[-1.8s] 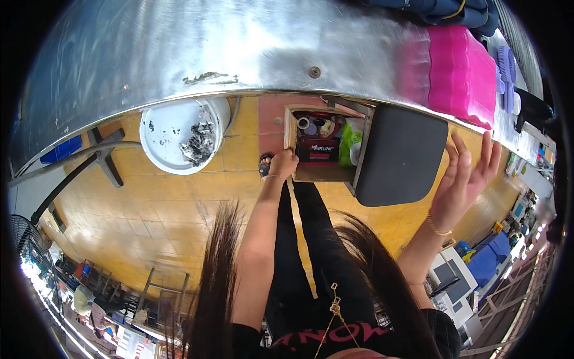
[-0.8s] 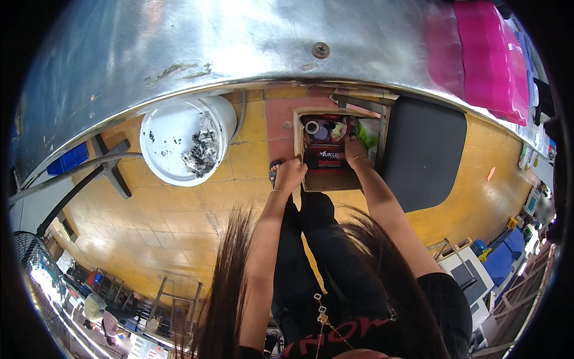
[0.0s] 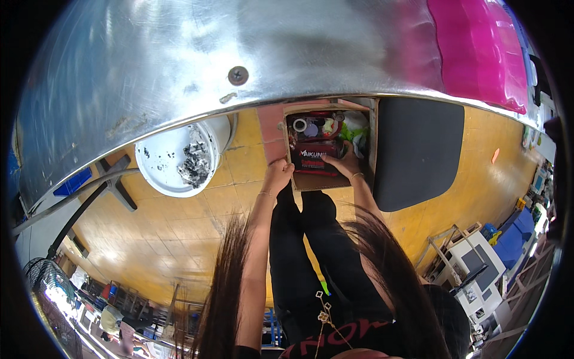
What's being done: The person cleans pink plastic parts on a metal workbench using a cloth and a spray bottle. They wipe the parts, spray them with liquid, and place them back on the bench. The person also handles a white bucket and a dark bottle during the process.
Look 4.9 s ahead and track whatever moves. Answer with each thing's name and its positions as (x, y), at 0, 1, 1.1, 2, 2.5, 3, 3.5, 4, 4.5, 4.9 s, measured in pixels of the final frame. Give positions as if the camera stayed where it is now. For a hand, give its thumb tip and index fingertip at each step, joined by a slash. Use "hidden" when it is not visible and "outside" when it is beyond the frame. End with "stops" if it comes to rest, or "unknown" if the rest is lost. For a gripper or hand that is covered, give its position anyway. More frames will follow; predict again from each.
red and black tin: (317, 158) (163, 273) (99, 138) hidden hidden hidden hidden hidden hidden hidden
small black case: (482, 20) (482, 20) (482, 20) (482, 20) (482, 20) (482, 20) (482, 20) (451, 5) (484, 41) (509, 89)
small wooden cabinet door: (285, 144) (279, 156) (278, 157) (324, 132) (363, 127) (400, 190) hidden hidden hidden hidden
left hand: (293, 164)/(286, 168) (301, 159)/(295, 159) (298, 160)/(293, 160) (333, 160)/(327, 160) (348, 151)/(343, 146) (269, 200)/(264, 200) (217, 265)/(218, 262) (204, 227)/(198, 220) unknown
right hand: (322, 157)/(345, 142) (351, 299)/(355, 122) (295, 161)/(276, 75) (453, 154)/(428, 122) (416, 223)/(410, 211) (402, 275)/(412, 249) (374, 282)/(370, 245) (439, 24)/(457, 11) (478, 61)/(492, 42) (496, 94)/(512, 94)

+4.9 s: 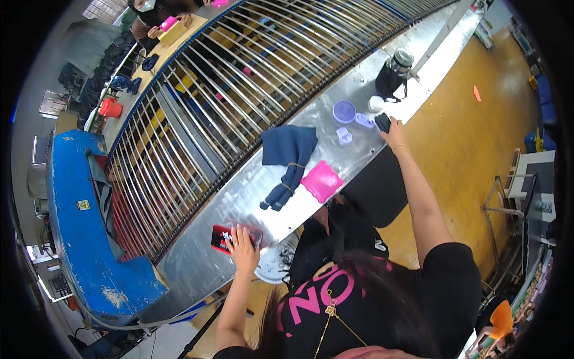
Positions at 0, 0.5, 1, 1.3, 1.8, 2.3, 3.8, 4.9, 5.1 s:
left hand: (258, 248)/(243, 228) (247, 202)/(220, 177) unknown
right hand: (381, 133)/(392, 115) (376, 129)/(378, 111) (448, 33)/(440, 6) (412, 59)/outside (358, 74)/(302, 33) (356, 80)/(295, 38) (355, 108)/(298, 63) (374, 132)/(352, 98) (361, 180)/(350, 158)

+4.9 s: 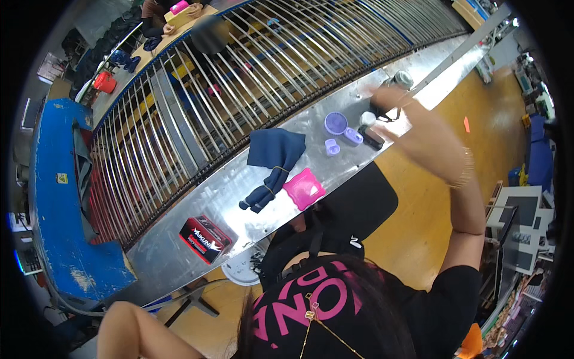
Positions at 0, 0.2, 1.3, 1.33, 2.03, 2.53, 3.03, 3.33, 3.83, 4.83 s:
dark blue cloth: (274, 163) (274, 163) (218, 185) (219, 180) (281, 172) (299, 179) (299, 195) (304, 198) (273, 163) (273, 170)
small purple fan stand: (332, 147) (332, 147) (332, 147) (332, 147) (384, 128) (390, 129) stops
yellow rubber bands: (274, 179) (274, 179) (217, 198) (218, 193) (277, 177) (291, 182) (296, 194) (296, 196) (278, 173) (281, 180)
right hand: (375, 141)/(360, 105) (349, 189)/(340, 167) (277, 194)/(276, 180) (286, 184)/(286, 172) (380, 136)/(383, 132) (322, 145)/(321, 145) (295, 178)/(298, 177) (296, 186)/(299, 183) (304, 183)/(298, 170) (298, 187)/(295, 181)

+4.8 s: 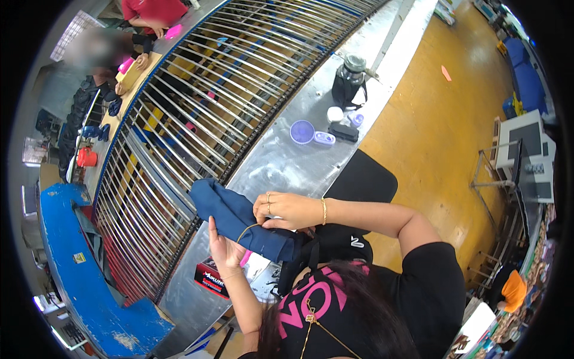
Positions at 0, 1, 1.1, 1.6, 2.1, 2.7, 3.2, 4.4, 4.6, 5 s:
dark blue cloth: (240, 220) (230, 193) (233, 192) (232, 197) (260, 164) (253, 159) (244, 148) (285, 197) (288, 196) (277, 191)
left hand: (210, 219)/(227, 204) (249, 206)/(244, 202) (254, 207)/(249, 201) (254, 210)/(243, 200) (219, 214)/(208, 205) (201, 171)/(198, 165) (181, 169)/(191, 154) (277, 237)/(282, 238) (270, 227)/(256, 228) (239, 215)/(219, 203)
right hand: (265, 230)/(261, 225) (347, 113)/(355, 108) (328, 121)/(333, 113) (251, 200)/(236, 182) (261, 148)/(248, 139) (294, 127)/(284, 112) (282, 133)/(283, 116) (309, 172)/(317, 167) (319, 180)/(324, 177) (317, 183)/(321, 181)

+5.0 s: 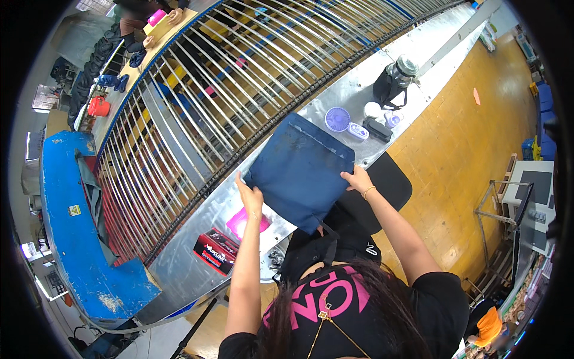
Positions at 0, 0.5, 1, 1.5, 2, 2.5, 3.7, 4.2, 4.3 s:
red and black tin: (216, 251) (216, 251) (216, 251) (216, 251) (217, 248) (266, 189) (295, 171) stops
left hand: (255, 188)/(238, 172) (307, 201)/(296, 183) (311, 226)/(306, 210) (256, 251)/(227, 259) (227, 246)/(194, 250) (281, 192)/(233, 180) outside outside outside
right hand: (342, 173)/(345, 172) (366, 164)/(370, 165) (359, 137)/(364, 121) (336, 147)/(334, 131) (310, 207)/(304, 194) (299, 190)/(293, 183) (375, 144)/(381, 126) (348, 140)/(353, 130) (348, 139)/(354, 129)

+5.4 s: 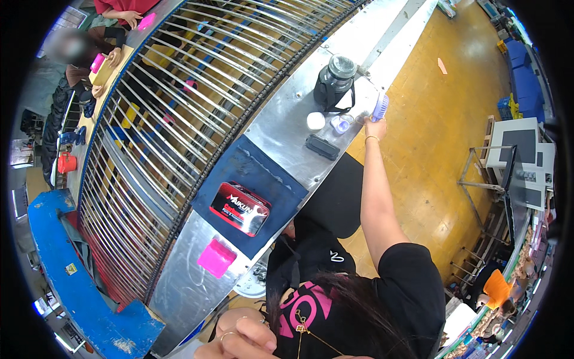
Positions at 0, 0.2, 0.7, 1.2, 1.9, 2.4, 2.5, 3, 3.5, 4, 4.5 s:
purple handheld fan: (379, 109) (381, 108) (357, 102) (377, 93) (362, 118) (355, 119) (355, 117) (355, 118) (354, 105) stops
left hand: outside outside outside outside/(189, 350) outside/(191, 342) outside/(222, 340) outside/(232, 338) (247, 343)/(233, 318) (216, 275)/(205, 244) (239, 262)/(233, 242) (250, 263)/(247, 246)
right hand: (367, 118)/(375, 118) (364, 116)/(370, 118) (351, 117)/(361, 113) (366, 108)/(375, 106) (347, 122)/(357, 118) (345, 128)/(352, 122) (345, 126)/(351, 119) (342, 120)/(343, 108) (345, 114)/(349, 107) stops

